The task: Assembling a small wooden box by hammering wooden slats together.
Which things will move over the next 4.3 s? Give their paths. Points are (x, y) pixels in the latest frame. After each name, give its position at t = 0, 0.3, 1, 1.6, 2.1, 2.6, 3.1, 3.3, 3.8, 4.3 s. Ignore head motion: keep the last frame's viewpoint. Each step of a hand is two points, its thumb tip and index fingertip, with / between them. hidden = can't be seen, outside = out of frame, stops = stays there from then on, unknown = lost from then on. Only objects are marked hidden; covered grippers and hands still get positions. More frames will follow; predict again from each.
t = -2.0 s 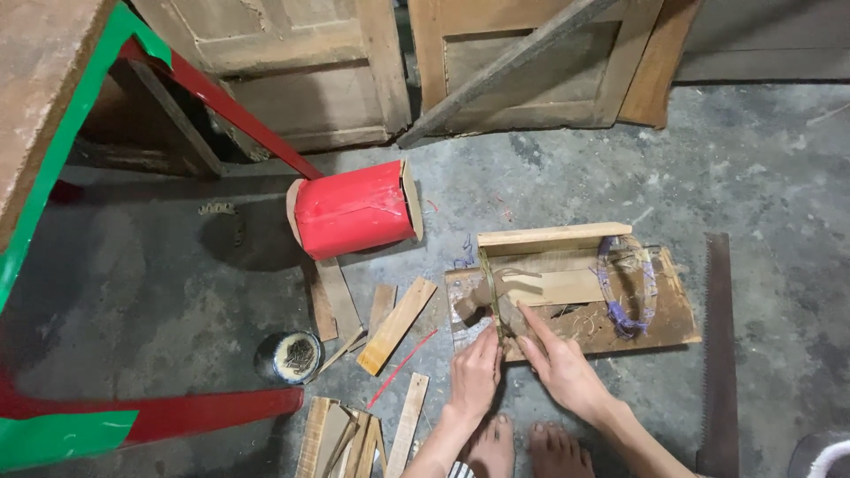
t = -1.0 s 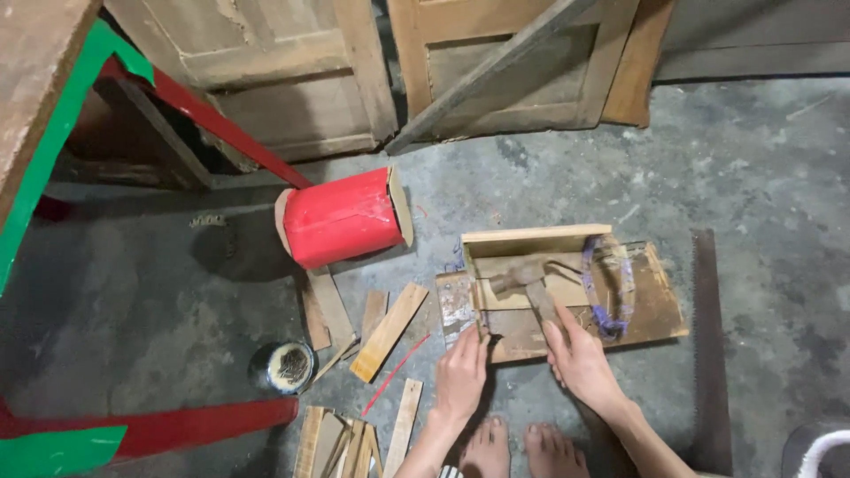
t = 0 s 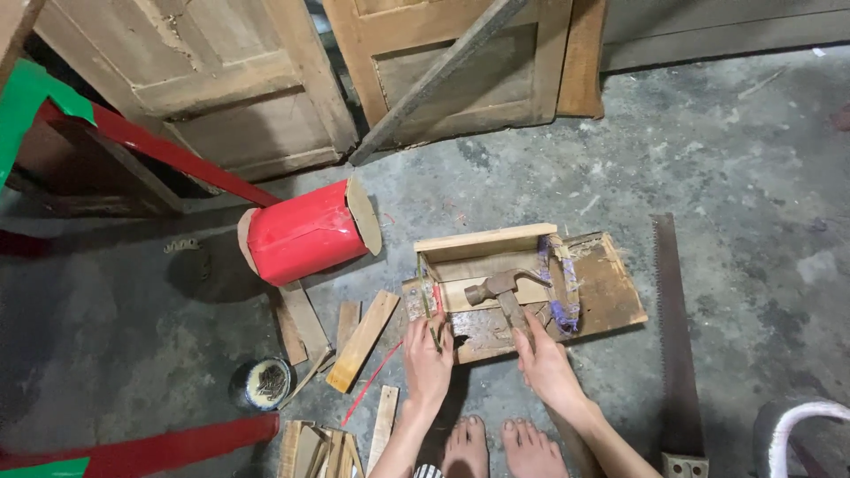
claw hammer with wooden handle: (513, 312) (517, 311) (503, 305) (493, 308) (487, 308) (484, 316) (376, 316) (396, 330) (435, 327) (406, 326)
left hand: (448, 330)/(444, 315) (446, 333)/(445, 318) (428, 325)/(438, 327) (443, 322)/(448, 323) (446, 324)/(451, 330) (448, 364)/(450, 331) (456, 353)/(458, 343) stops
right hand: (515, 336)/(522, 314) (516, 338)/(522, 313) (517, 338)/(522, 316) (516, 340)/(525, 317) (512, 343)/(517, 320) (516, 343)/(524, 322) (494, 347)/(497, 351) (494, 388)/(499, 377) (497, 382)/(500, 365) (484, 348)/(484, 335)

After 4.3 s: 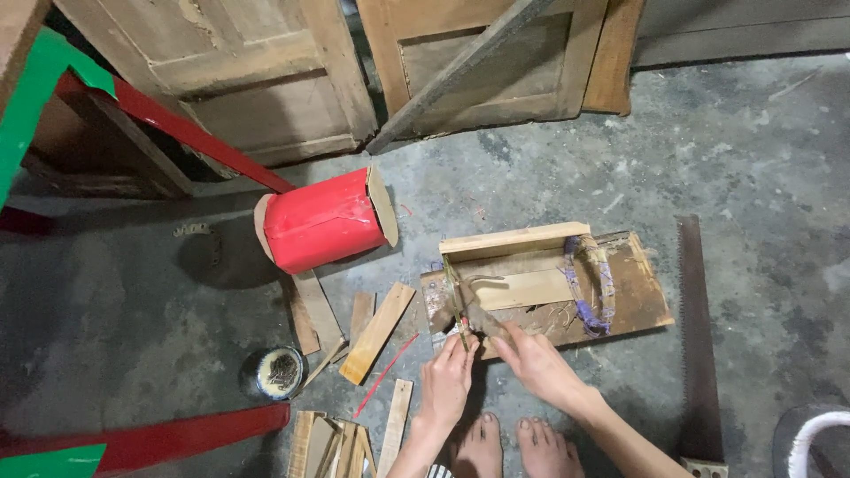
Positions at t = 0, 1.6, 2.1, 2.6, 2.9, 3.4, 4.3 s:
claw hammer with wooden handle: (485, 323) (594, 404) (673, 413) stops
wooden slat box with two hoops: (521, 271) (513, 269) (512, 275) (508, 265) (506, 272) (508, 274) (498, 259)
left hand: (471, 349)/(470, 337) (471, 346)/(471, 337) (469, 351)/(468, 342) (469, 352)/(470, 336) (460, 358)/(466, 338) (443, 295)/(414, 258) (445, 265)/(441, 246)
right hand: (498, 344)/(497, 331) (495, 428)/(491, 418) (540, 419)/(544, 393) (584, 320)/(574, 312) (574, 332)/(567, 320) (576, 336)/(568, 323) (561, 251)/(566, 222)

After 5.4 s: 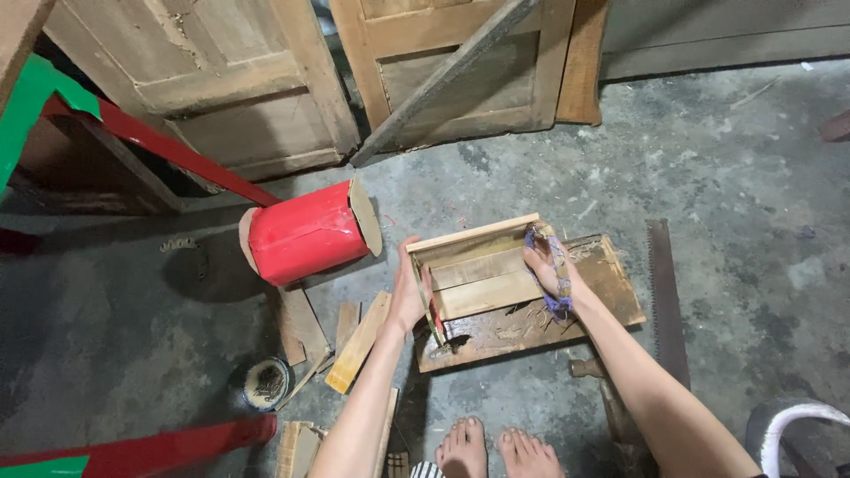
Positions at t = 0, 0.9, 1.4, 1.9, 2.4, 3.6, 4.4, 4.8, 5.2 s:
wooden slat box with two hoops: (483, 270) (485, 272) (489, 275) (495, 281) (500, 283) (521, 266) (544, 231) (518, 252) (489, 263)
wooden slat with yellow end: (359, 344) (359, 344) (359, 344) (359, 344) (359, 344) (359, 344) (437, 292) (476, 286) (475, 292)
left hand: (423, 269)/(418, 239) (427, 275)/(419, 239) (425, 276)/(421, 231) (423, 279)/(424, 232) (429, 273)/(428, 237) (365, 309)/(352, 283) (445, 320)/(447, 291) (422, 317)/(415, 297) (419, 319)/(411, 305)
right hand: (513, 251)/(524, 231) (526, 253)/(531, 236) (529, 269)/(534, 250) (526, 280)/(538, 257) (532, 270)/(544, 267) (551, 273)/(552, 273) (562, 243)/(566, 255) (542, 240)/(544, 242) (533, 247)/(535, 243)

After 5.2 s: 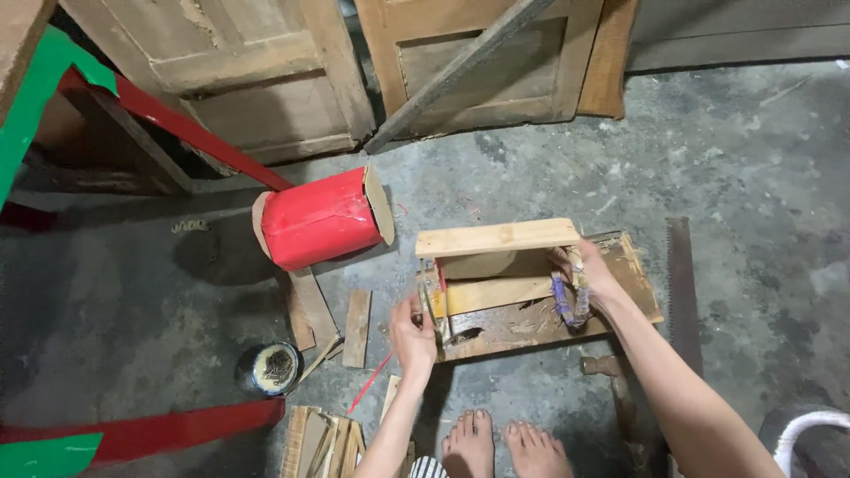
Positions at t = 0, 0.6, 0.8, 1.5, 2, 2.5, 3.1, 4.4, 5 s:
left hand: (428, 314)/(420, 299) (434, 303)/(440, 295) (439, 302)/(441, 297) (443, 307)/(437, 292) (436, 301)/(434, 290) (434, 292)/(432, 286) (438, 296)/(436, 292) stops
right hand: (547, 245)/(549, 241) (553, 236)/(561, 251) (548, 243)/(560, 254) (549, 240)/(558, 252) (540, 244)/(541, 229) (542, 251)/(542, 246) (531, 245)/(544, 232) (557, 282)/(559, 281) (548, 293)/(554, 281)

